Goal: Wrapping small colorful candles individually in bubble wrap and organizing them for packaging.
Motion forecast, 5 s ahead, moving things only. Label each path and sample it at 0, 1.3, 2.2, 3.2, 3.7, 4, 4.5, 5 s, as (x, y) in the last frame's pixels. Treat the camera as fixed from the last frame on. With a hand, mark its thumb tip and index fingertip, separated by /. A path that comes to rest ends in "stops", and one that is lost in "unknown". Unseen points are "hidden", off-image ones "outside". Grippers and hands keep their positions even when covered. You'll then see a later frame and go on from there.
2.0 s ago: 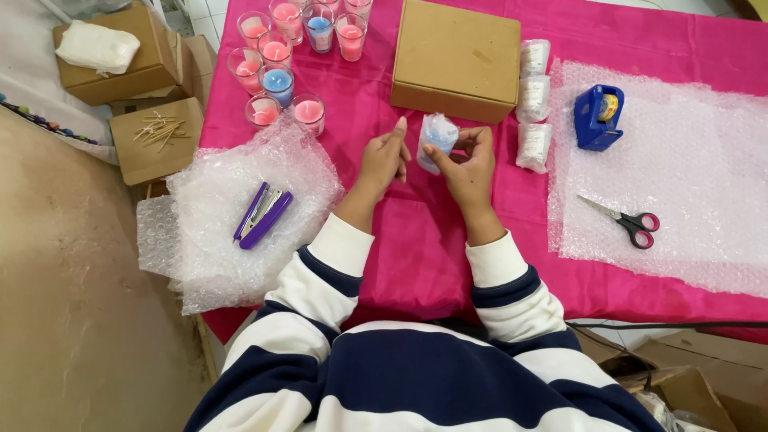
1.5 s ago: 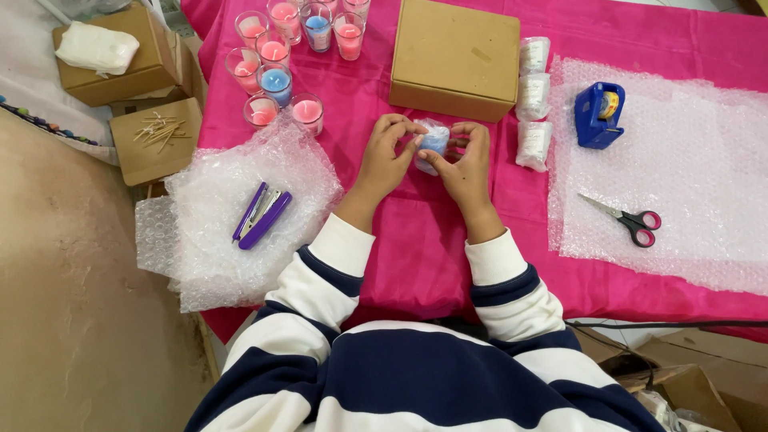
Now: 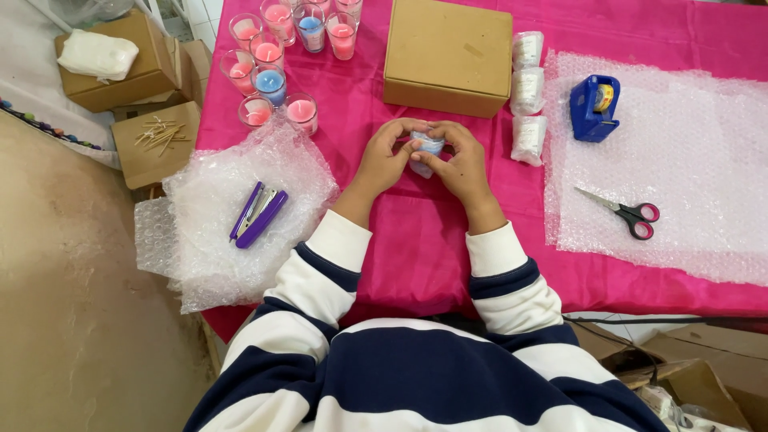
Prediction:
bubble-wrapped blue candle: (425, 150) (482, 127) (497, 139) stops
purple stapler: (258, 216) (258, 216) (258, 216) (258, 216) (267, 207) (266, 200) (164, 191) (261, 202)
small bubble wrap square: hidden hidden hidden hidden hidden (283, 184) (274, 194) (357, 169)
left hand: (423, 141)/(427, 129) (496, 116)/(480, 127) (490, 136)/(489, 113) (264, 195)/(256, 183) (277, 240)/(245, 205) (268, 224)/(245, 201) (166, 208)/(131, 195) (274, 220)/(234, 191)
right hand: (413, 154)/(429, 134) (481, 176)/(490, 152) (492, 160)/(491, 136) (487, 143)/(519, 117) (340, 206)/(329, 198) (297, 218)/(291, 208) (295, 193)/(295, 190) (386, 190)/(386, 196)

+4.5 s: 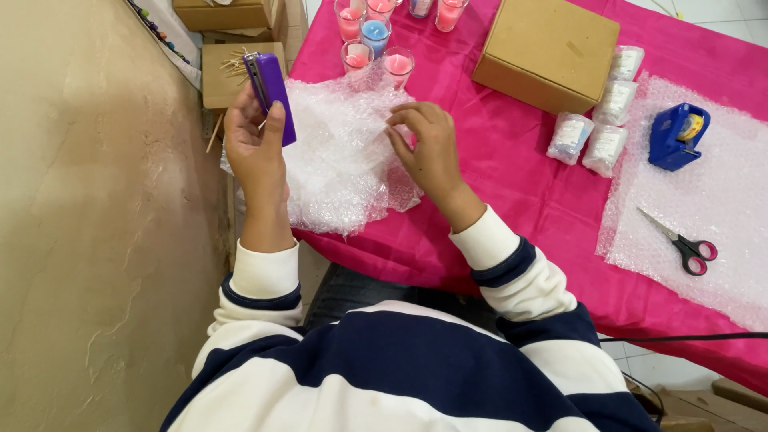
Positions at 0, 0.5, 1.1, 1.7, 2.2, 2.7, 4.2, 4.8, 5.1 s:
purple stapler: (270, 96) (338, 140) (330, 142) stops
small bubble wrap square: (366, 126) (453, 120) (458, 171) stops
blue candle in glass: (420, 6) (420, 6) (420, 6) (420, 6) (420, 6) (420, 6) (440, 29) (448, 42) (444, 33)
pink candle in glass: (397, 68) (397, 68) (397, 68) (397, 68) (397, 68) (415, 46) (414, 34) (420, 1) outside
left hand: (280, 104)/(254, 84) (352, 155)/(324, 118) (462, 170)/(456, 148) (435, 156)/(445, 117) (368, 70)/(352, 34) (352, 54)/(347, 33) (401, 34)/(401, 39) outside outside
right hand: (387, 129)/(389, 125) (477, 144)/(476, 149) (513, 168)/(518, 128) (503, 176)/(532, 138) (406, 99)/(428, 52) (404, 52)/(423, 24) (451, 33)/(454, 32) (454, 59)/(461, 60) (434, 68)/(443, 58)

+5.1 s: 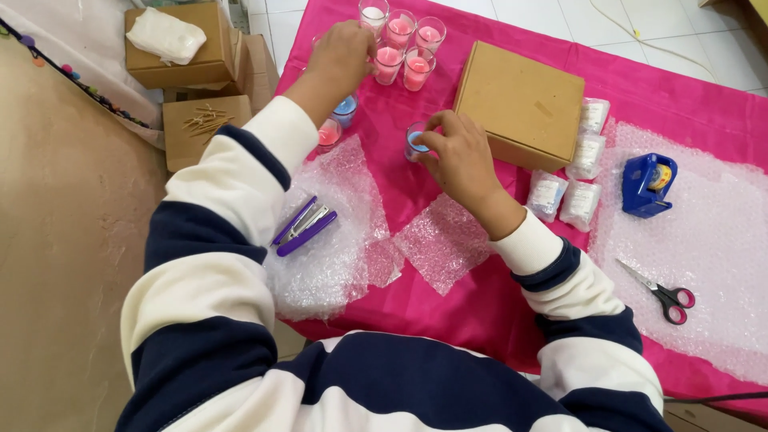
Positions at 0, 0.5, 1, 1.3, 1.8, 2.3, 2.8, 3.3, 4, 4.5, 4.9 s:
small bubble wrap square: (444, 242) (444, 242) (444, 242) (444, 242) (444, 242) (444, 242) (465, 231) (470, 204) (466, 198) stops
blue candle in glass: (418, 142) (411, 153) (411, 153) (411, 153) (411, 153) (409, 158) (516, 227) (533, 265) (526, 242) (521, 235) (531, 233)
pink candle in glass: (328, 133) (329, 132) (348, 131) (378, 105) (381, 93) stops
left hand: (371, 68)/(372, 58) (314, 121)/(304, 138) (335, 120)/(328, 125) (364, 79)/(356, 95) (343, 89)/(337, 99) (375, 139)/(380, 137) (444, 255)/(453, 239) (461, 248)/(470, 197) (465, 246)/(472, 218) (447, 225)/(456, 218) (451, 222)/(461, 225)
right hand: (410, 153)/(418, 144) (350, 144)/(353, 141) (365, 147)/(344, 96) (394, 122)/(369, 84) (370, 103)/(397, 86) (421, 172)/(409, 123) (505, 185)/(522, 141) (495, 221)/(510, 179) (492, 204)/(506, 181) (493, 204)/(506, 182) (495, 206)/(521, 178)

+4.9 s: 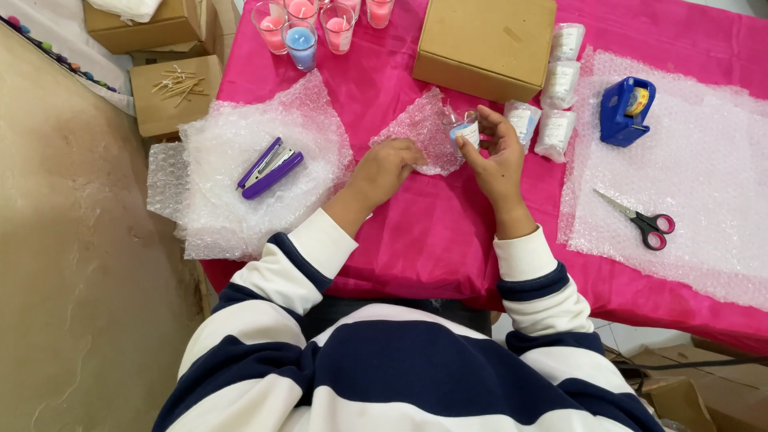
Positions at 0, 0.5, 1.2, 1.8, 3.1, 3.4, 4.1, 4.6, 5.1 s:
small bubble wrap square: (426, 132) (426, 135) (434, 136) (440, 134) (442, 132) (441, 132) (441, 142) (444, 147) (446, 150)
blue candle in glass: (464, 132) (456, 146) (456, 152) (440, 165) (434, 165) (433, 166) (439, 174) (453, 179) (457, 181)
left hand: (416, 163)/(425, 165) (417, 162)/(421, 164) (411, 173)/(411, 140) (410, 177)/(410, 143) (427, 166)/(427, 137) (427, 165)/(426, 138) (432, 180)/(434, 137) (429, 190)/(444, 160) (431, 182)/(440, 166)
right hand: (457, 140)/(482, 107) (446, 149)/(458, 121) (447, 161)/(454, 125) (435, 177)/(436, 145) (436, 178)/(441, 171) (437, 176)/(438, 173) (433, 174)/(443, 144) (439, 168)/(451, 134) (443, 166)/(456, 127)

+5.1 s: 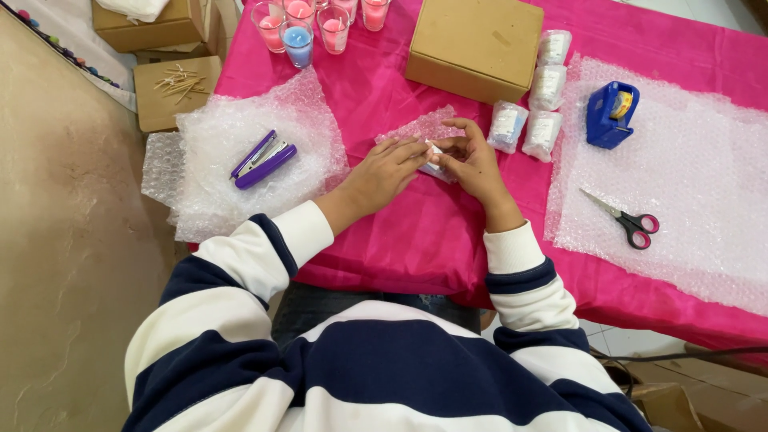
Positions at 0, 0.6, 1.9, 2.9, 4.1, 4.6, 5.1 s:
blue candle in glass: (434, 160) (434, 157) (429, 156) (427, 157) (431, 143) (431, 142) (429, 136)
left hand: (419, 175)/(428, 159) (423, 173)/(431, 157) (431, 155)/(430, 132) (426, 156)/(423, 136) (427, 144)/(427, 130) (424, 150)/(425, 136) (426, 135)/(429, 129)
right hand: (431, 159)/(444, 122) (453, 129)/(465, 113) (442, 129)/(448, 123) (428, 174)/(434, 141) (438, 149)/(439, 137) (436, 144)/(437, 135) (432, 150)/(435, 127)

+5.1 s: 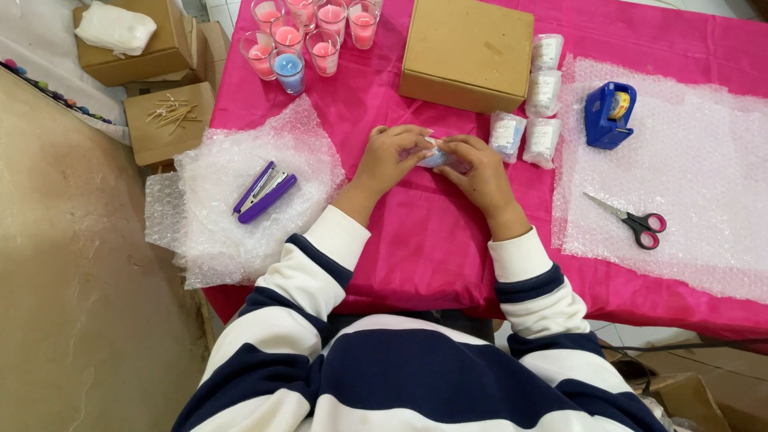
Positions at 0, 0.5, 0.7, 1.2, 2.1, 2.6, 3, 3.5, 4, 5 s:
small bubble wrap square: (432, 154) (431, 149) (429, 145) (430, 143) (426, 149) (429, 140) (426, 138) (427, 136) (426, 135) (423, 130)
blue candle in glass: (432, 155) (431, 149) (429, 145) (430, 143) (427, 147) (424, 139) (421, 137) (422, 137) (422, 135) (419, 130)
left hand: (429, 154)/(432, 148) (430, 151)/(430, 147) (431, 146)/(424, 148) (425, 139)/(412, 152) (425, 154)/(419, 139) (421, 145)/(412, 133) (416, 143)/(411, 132) (416, 141)/(411, 131) stops
right hand: (436, 169)/(438, 146) (440, 163)/(439, 141) (439, 161)/(439, 141) (445, 154)/(443, 137) (443, 156)/(444, 137) (603, 105)/(609, 96) (627, 119)/(627, 127) (624, 114)/(629, 119) (621, 139)/(630, 131) (612, 144)/(611, 143)

